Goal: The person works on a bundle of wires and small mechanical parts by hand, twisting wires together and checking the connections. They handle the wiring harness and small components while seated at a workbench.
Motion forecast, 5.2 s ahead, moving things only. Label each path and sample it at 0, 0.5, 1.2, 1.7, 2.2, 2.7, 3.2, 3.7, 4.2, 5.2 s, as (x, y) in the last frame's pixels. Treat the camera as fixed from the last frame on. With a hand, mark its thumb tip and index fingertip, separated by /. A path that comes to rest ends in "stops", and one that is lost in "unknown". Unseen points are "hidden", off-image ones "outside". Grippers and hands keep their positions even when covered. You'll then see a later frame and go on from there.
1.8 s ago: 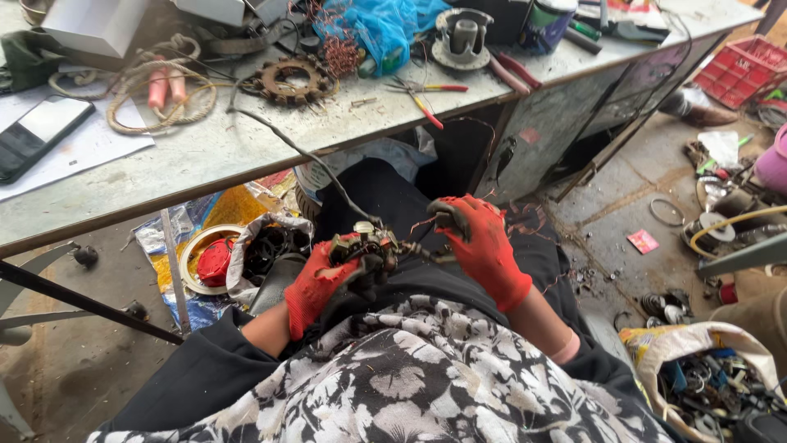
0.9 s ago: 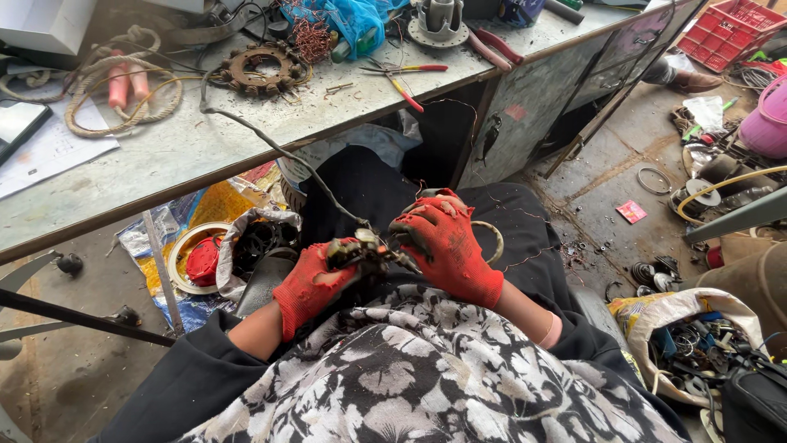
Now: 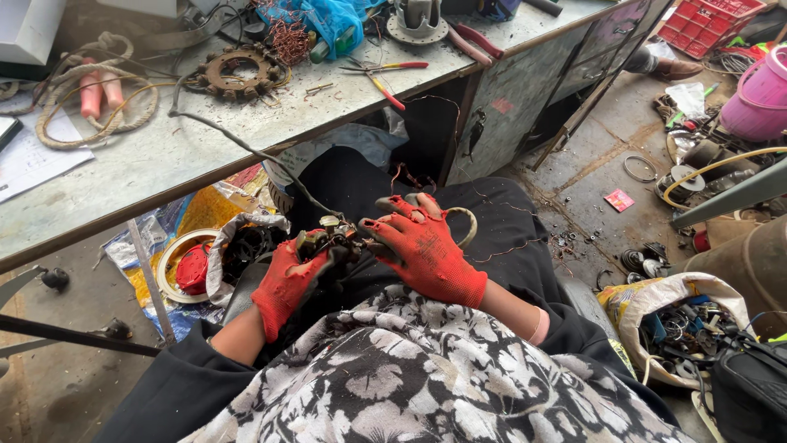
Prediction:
metal stator with attached cables: (332, 240) (328, 240) (331, 241) (310, 248) (326, 254) (298, 278) (302, 302) (278, 267) (297, 265) (327, 235)
thin copper wire strand: (408, 180) (431, 179) (450, 145) (444, 132) (431, 143) (387, 195) (390, 189) (429, 149) (442, 139) (426, 156)
left hand: (329, 251)/(335, 245) (327, 248)/(339, 244) (331, 251)/(342, 241) (311, 249)/(320, 243) (325, 266)/(326, 251) (297, 291)/(299, 271) (301, 319)/(298, 299) (274, 279)/(280, 266) (296, 278)/(302, 261) (323, 254)/(337, 236)
right hand: (378, 258)/(362, 223) (377, 271)/(371, 254) (399, 232)/(397, 208) (430, 191)/(428, 174) (373, 261)/(357, 228) (364, 250)/(352, 240) (370, 293)/(358, 278) (365, 244)/(349, 220) (383, 218)/(389, 179) (389, 267)/(384, 249)

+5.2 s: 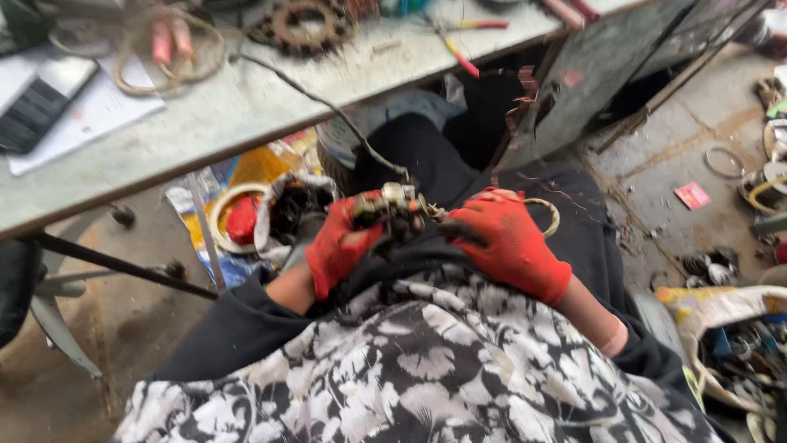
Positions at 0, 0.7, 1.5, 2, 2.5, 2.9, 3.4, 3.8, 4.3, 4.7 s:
metal stator with attached cables: (393, 209) (461, 109) (465, 125) (459, 142) (474, 182) (432, 165) (397, 176) (394, 206) (368, 223) (334, 235)
thin copper wire strand: (510, 135) (581, 72) (601, 55) (569, 83) (578, 68) (611, 41) (543, 57) (552, 59) (536, 93) (548, 79)
left hand: (387, 229)/(403, 212) (448, 121)/(456, 97) (453, 136)/(479, 119) (458, 157)/(468, 130) (467, 202)/(479, 172) (430, 177)/(429, 150) (399, 196)/(391, 166) (396, 227)/(388, 193) (377, 241)/(364, 212) (350, 244)/(337, 217)
right hand: (454, 249)/(451, 231) (532, 209)/(542, 193) (635, 110)/(661, 48) (520, 170)/(531, 122) (523, 142)/(527, 117) (541, 123)/(532, 94) (471, 180)/(439, 141) (453, 130)/(436, 92) (423, 166)/(402, 139) (434, 175)/(409, 151)

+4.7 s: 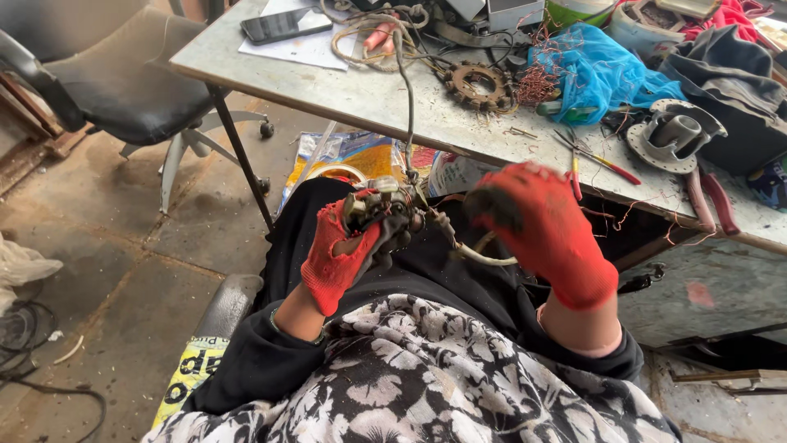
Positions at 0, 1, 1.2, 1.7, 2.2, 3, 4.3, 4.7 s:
metal stator with attached cables: (382, 214) (385, 204) (395, 215) (387, 211) (386, 217) (381, 229) (384, 208) (371, 203)
thin copper wire strand: (615, 219) (662, 239) (636, 269) (597, 227) (603, 227) (610, 228) (505, 213) (553, 265)
left hand: (387, 227)/(394, 206) (385, 220)/(390, 203) (390, 230)/(393, 204) (386, 230)/(391, 211) (382, 231)/(385, 211) (381, 240)/(379, 220) (385, 212)/(395, 208) (373, 197)/(388, 201)
right hand: (481, 228)/(476, 196) (525, 240)/(519, 198) (519, 171)/(519, 144) (451, 234)/(438, 197) (477, 266)/(465, 239) (457, 222)/(455, 211) (548, 235)/(580, 194) (562, 177)/(584, 127)

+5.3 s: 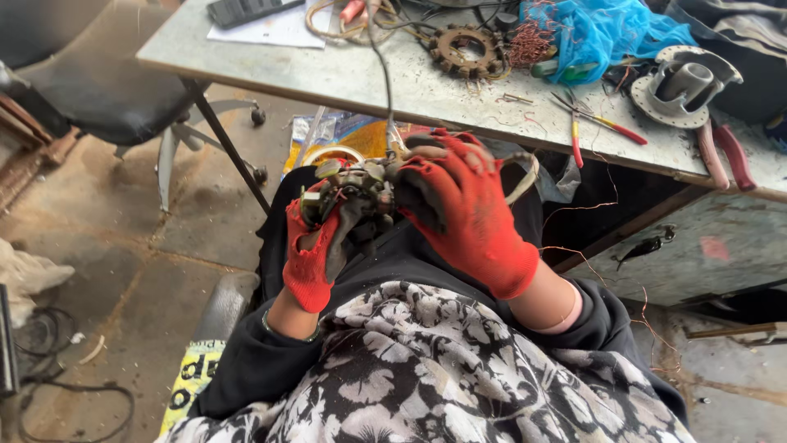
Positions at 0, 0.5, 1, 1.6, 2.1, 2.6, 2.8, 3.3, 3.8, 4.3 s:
metal stator with attached cables: (349, 197) (367, 218) (403, 226) (388, 210) (356, 199) (326, 203) (324, 202) (307, 202) (324, 206) (312, 200)
thin copper wire strand: (578, 234) (593, 210) (613, 208) (593, 210) (584, 203) (570, 207) (557, 209) (557, 210) (567, 211) (551, 210)
left hand: (340, 217)/(349, 201) (367, 232)/(375, 215) (396, 241)/(406, 215) (389, 229)/(388, 216) (355, 218)/(360, 206) (328, 218)/(334, 199) (320, 219)/(332, 198) (318, 223)/(298, 200) (319, 205)/(343, 198) (312, 218)/(312, 188)
right hand: (408, 210)/(410, 163) (453, 218)/(438, 184) (475, 231)/(460, 183) (459, 232)/(459, 200) (445, 221)/(433, 187) (433, 206)/(415, 178) (419, 194)/(407, 164) (419, 266)/(393, 236) (429, 150)/(423, 109) (392, 233)/(367, 191)

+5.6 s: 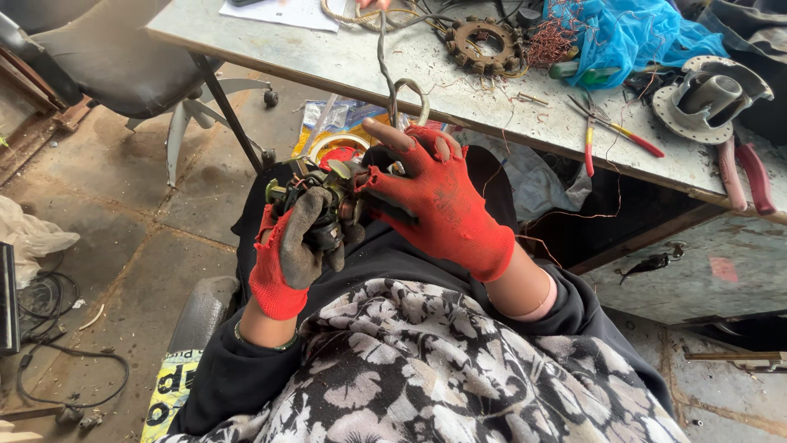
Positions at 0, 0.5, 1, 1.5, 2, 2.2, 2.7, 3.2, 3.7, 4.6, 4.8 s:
metal stator with attached cables: (315, 201) (316, 193) (303, 187) (363, 183) (434, 230) (456, 234) (449, 212) (427, 186) (410, 178) (289, 165) (289, 166)
thin copper wire strand: (547, 219) (549, 215) (556, 222) (613, 218) (671, 257) (661, 278) (666, 233) (653, 194) (636, 223) (486, 255) (474, 242)
left hand: (310, 194)/(330, 199) (317, 207)/(332, 185) (311, 208)/(320, 179) (351, 209)/(348, 184) (395, 196)/(457, 218) (438, 232)/(465, 232) (438, 216)/(461, 200) (421, 195)/(437, 193) (402, 194)/(416, 163) (288, 187)/(297, 163) (279, 187)/(292, 163)
right hand: (378, 215)/(363, 186) (381, 212)/(370, 168) (384, 213)/(373, 186) (479, 166)/(481, 123) (513, 199)/(535, 175) (509, 210)/(530, 184) (528, 183)/(546, 151) (546, 216)/(555, 185) (485, 184)/(476, 152) (473, 167)/(464, 139) (466, 156)/(454, 114)

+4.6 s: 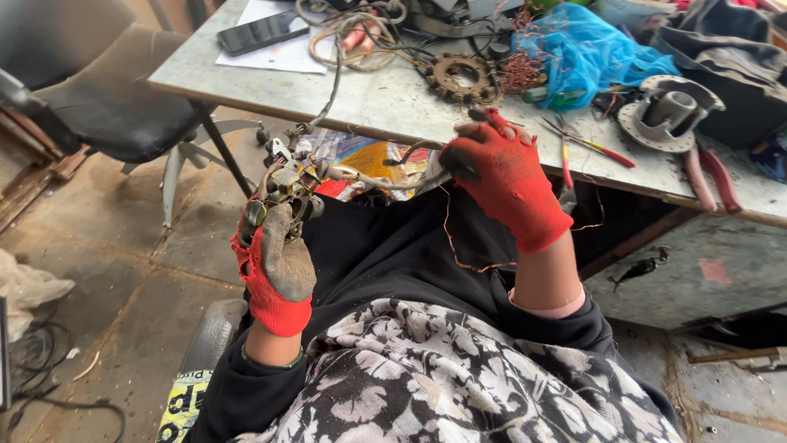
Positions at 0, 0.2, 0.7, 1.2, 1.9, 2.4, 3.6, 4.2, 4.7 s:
metal stator with attached cables: (283, 191) (283, 192) (293, 201) (237, 206) (244, 217) (281, 220) (306, 220) (297, 216) (288, 216)
thin copper wire strand: (473, 265) (462, 253) (462, 247) (437, 190) (475, 190) (447, 211) (542, 244) (540, 246) (497, 265)
left hand: (283, 211)/(290, 189) (274, 212)/(285, 189) (288, 218)/(298, 193) (204, 213)/(215, 191) (195, 225)/(213, 210) (239, 229)/(266, 206) (315, 235)/(329, 217) (307, 236)/(313, 215) (294, 234)/(296, 209)
right hand: (455, 183)/(444, 158) (448, 173)/(434, 136) (487, 122)/(481, 109) (389, 283)/(370, 256) (398, 165)/(382, 144) (343, 273)/(328, 249) (409, 214)/(348, 160) (389, 224)/(331, 187) (337, 313)/(317, 215)

